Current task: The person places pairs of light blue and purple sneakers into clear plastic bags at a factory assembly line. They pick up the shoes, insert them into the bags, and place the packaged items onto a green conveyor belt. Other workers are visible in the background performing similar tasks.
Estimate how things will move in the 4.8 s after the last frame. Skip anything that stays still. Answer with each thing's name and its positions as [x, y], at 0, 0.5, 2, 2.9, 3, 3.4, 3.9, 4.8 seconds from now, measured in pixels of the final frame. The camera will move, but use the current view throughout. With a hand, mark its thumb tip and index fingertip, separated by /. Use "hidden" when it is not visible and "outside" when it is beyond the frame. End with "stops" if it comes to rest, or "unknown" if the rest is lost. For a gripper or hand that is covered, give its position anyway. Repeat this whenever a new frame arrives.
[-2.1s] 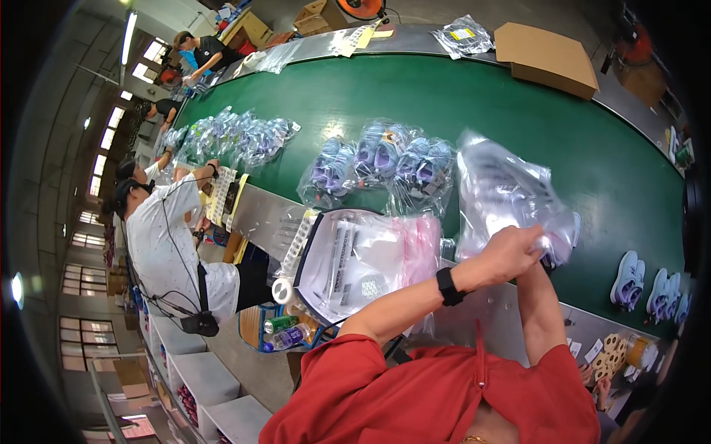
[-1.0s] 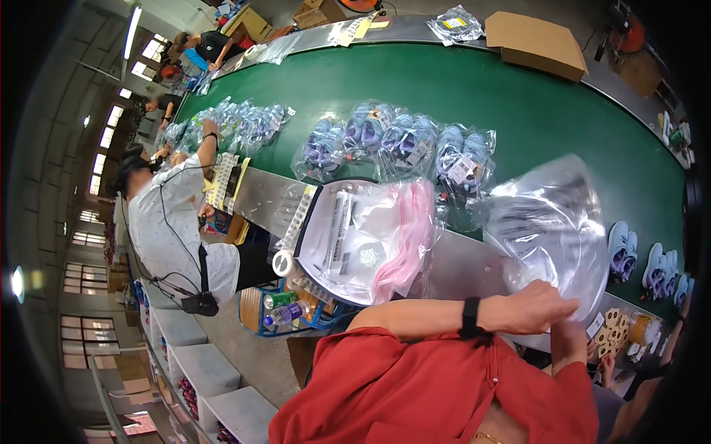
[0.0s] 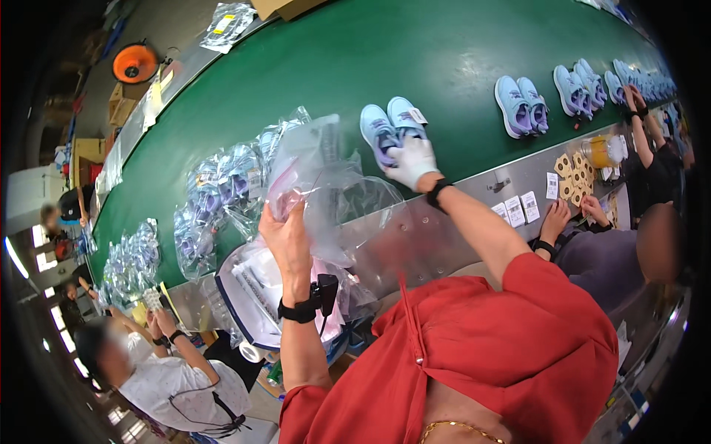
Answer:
bunch of clear plastic bags: [317, 183] [337, 164] [366, 158] [411, 167] [422, 202] [402, 158] [417, 139] [384, 177]
pair of blue and purple sneakers: [391, 131] [440, 188] [347, 135] [302, 191] stops
pair of blue and purple sneakers: [521, 107] [521, 107] [521, 107] [521, 107] [521, 107] [521, 107] [505, 109] [518, 136]
left hand: [297, 196]/[291, 186] [338, 150]/[333, 138] [394, 158]/[387, 143] [455, 210]/[455, 200] [473, 253]/[472, 249] [402, 175]/[397, 164] [384, 138]/[379, 126] [349, 162]/[350, 150]
right hand: [389, 171]/[395, 158] [496, 177]/[471, 170] [377, 189]/[374, 180] [437, 210]/[430, 200] [429, 202]/[421, 190] [415, 198]/[410, 176] [473, 143]/[480, 131] [505, 133]/[489, 145]

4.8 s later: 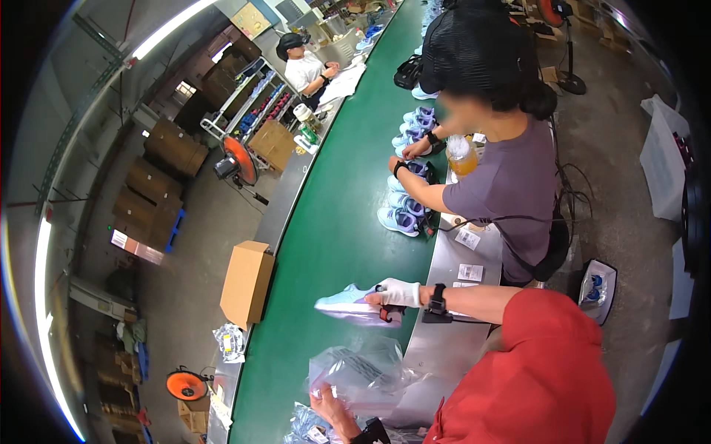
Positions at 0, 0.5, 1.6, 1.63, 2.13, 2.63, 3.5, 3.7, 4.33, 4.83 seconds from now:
bunch of clear plastic bags: [353, 375] [332, 366] [371, 351] [357, 353] [369, 355] [355, 378] [370, 361] [374, 358] [360, 337] [356, 335]
pair of blue and purple sneakers: [358, 305] [365, 356] [368, 371] [368, 370] [362, 364] [342, 370] stops
pair of blue and purple sneakers: [404, 216] [404, 216] [404, 216] [404, 216] [404, 216] [404, 216] [404, 216] [404, 216] [390, 242] [353, 255]
left hand: [327, 384]/[324, 378] [329, 369]/[325, 362] [363, 381]/[359, 369] [345, 387]/[341, 376] [382, 370]/[376, 366] [342, 384]/[342, 378] [398, 371]/[397, 367] [411, 385]/[409, 387] [339, 348]/[334, 343] [325, 349]/[323, 345]
right hand: [368, 298]/[378, 307] [393, 356]/[397, 342] [386, 389]/[380, 383] [392, 390]/[386, 384] [378, 378]/[375, 373] [385, 382]/[389, 382] [385, 375]/[376, 370] [391, 364]/[385, 359] [397, 276]/[397, 264] [381, 255]/[380, 263]

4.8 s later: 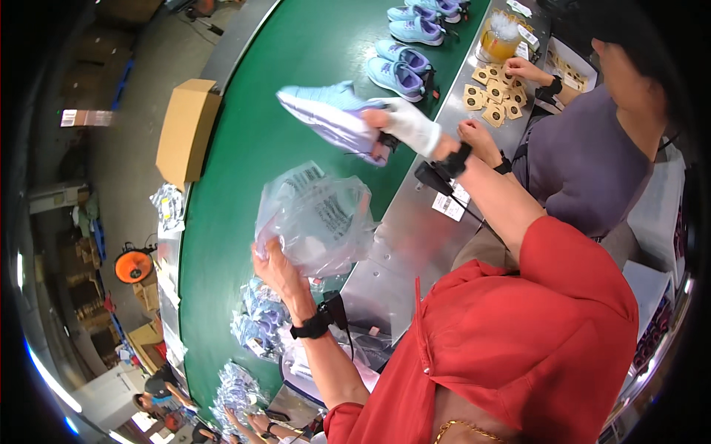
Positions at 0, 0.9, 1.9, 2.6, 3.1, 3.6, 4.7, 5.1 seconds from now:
bunch of clear plastic bags: [313, 220] [374, 249] [306, 227] [313, 246] [362, 250] [315, 240] [312, 258] [322, 213]
pair of blue and purple sneakers: [333, 120] [367, 331] [308, 233] [278, 309] stops
pair of blue and purple sneakers: [399, 70] [399, 70] [399, 70] [399, 70] [399, 70] [399, 70] [333, 230] [369, 252]
left hand: [273, 239]/[270, 231] [366, 243]/[357, 239] [331, 258]/[326, 250] [282, 263]/[281, 249] [406, 289]/[405, 286] [279, 260]/[275, 258] [275, 245]/[272, 236] [322, 228]/[316, 231]
right hand: [371, 122]/[363, 130] [385, 313]/[383, 302] [304, 246]/[304, 235] [359, 231]/[364, 222] [346, 254]/[343, 244] [332, 284]/[332, 279] [373, 197]/[369, 206] [379, 276]/[380, 265]

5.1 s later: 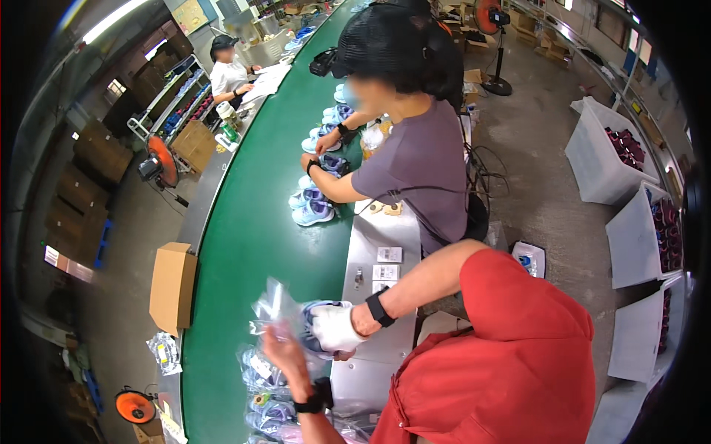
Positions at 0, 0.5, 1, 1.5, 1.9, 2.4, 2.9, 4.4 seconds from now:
bunch of clear plastic bags: [278, 313] [288, 338] [289, 335] [318, 332] [270, 343] [284, 359] [280, 348] [283, 331]
pair of blue and purple sneakers: [317, 327] [307, 341] [314, 365] [318, 344] [276, 354] [268, 373] stops
pair of blue and purple sneakers: [312, 206] [312, 206] [312, 206] [312, 206] [312, 206] [312, 206] [312, 206] [292, 253]
left hand: [280, 323]/[278, 328] [294, 355]/[292, 354] [274, 338]/[275, 338] [326, 359]/[324, 350] [286, 356]/[282, 357] [273, 363]/[276, 354] [259, 369]/[256, 363] [252, 348]/[249, 346]
right hand: [340, 352]/[338, 345] [343, 364]/[340, 351] [339, 385]/[332, 380] [336, 379]/[326, 374] [297, 376]/[290, 369] [305, 360]/[315, 363] [313, 336]/[304, 326] [309, 267]/[308, 256]

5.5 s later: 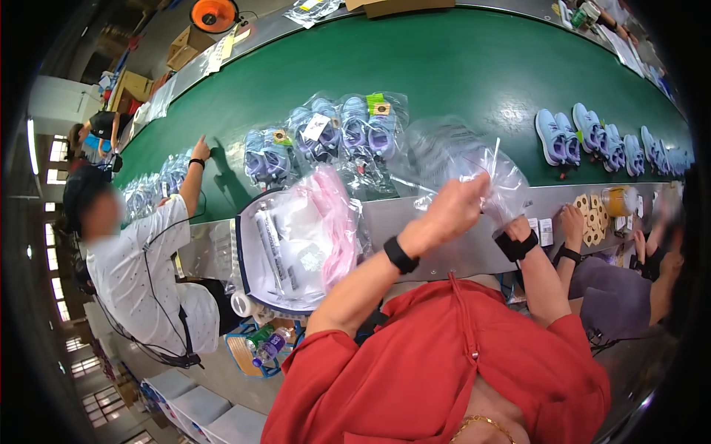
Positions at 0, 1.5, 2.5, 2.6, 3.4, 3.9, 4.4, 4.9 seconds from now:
bunch of clear plastic bags: [467, 172] [385, 224] [383, 252] [384, 247] [417, 180] [458, 158] [462, 170] [472, 140]
pair of blue and purple sneakers: [467, 172] [262, 90] [235, 149] [235, 153] [251, 178] stops
left hand: [493, 209]/[496, 196] [412, 251]/[410, 244] [414, 270]/[415, 261] [411, 269]/[411, 259] [412, 188]/[414, 180] [423, 149]/[423, 139] [463, 218]/[460, 216] [446, 125]/[438, 124]
right hand: [467, 209]/[473, 180] [269, 79]/[286, 84] [230, 158]/[242, 147] [236, 165]/[245, 156] [418, 222]/[419, 235] [493, 199]/[501, 191] [453, 194]/[451, 179] [513, 145]/[509, 140]

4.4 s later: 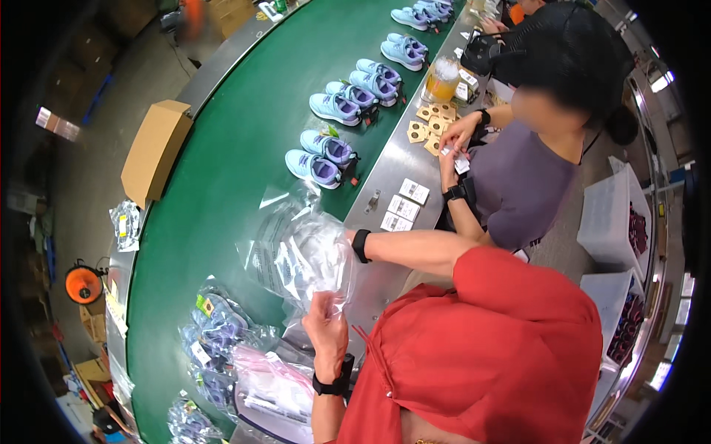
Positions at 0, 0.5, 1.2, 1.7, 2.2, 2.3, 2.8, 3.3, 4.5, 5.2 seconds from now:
bunch of clear plastic bags: [302, 253] [277, 238] [269, 264] [294, 234] [283, 227] [301, 236] [278, 240] [275, 246] [312, 241] [272, 245]
pair of blue and purple sneakers: [320, 159] [320, 159] [291, 176] [327, 238] [325, 290] [316, 287] [313, 269] [281, 263] [233, 275] [233, 275]
left hand: [331, 296]/[327, 297] [251, 253]/[248, 258] [234, 280]/[232, 281] [299, 246]/[296, 247] [311, 241]/[305, 244] [314, 249]/[306, 253] [291, 252]/[288, 252] [299, 272]/[296, 271] [362, 262]/[362, 268] [245, 229]/[243, 234]
right hand: [323, 265]/[311, 256] [306, 199]/[303, 194] [306, 174]/[311, 184] [343, 284]/[347, 267] [355, 318]/[349, 305] [341, 314]/[336, 304] [315, 295]/[313, 290] [290, 291]/[290, 286] [306, 241]/[301, 236] [307, 230]/[303, 227]

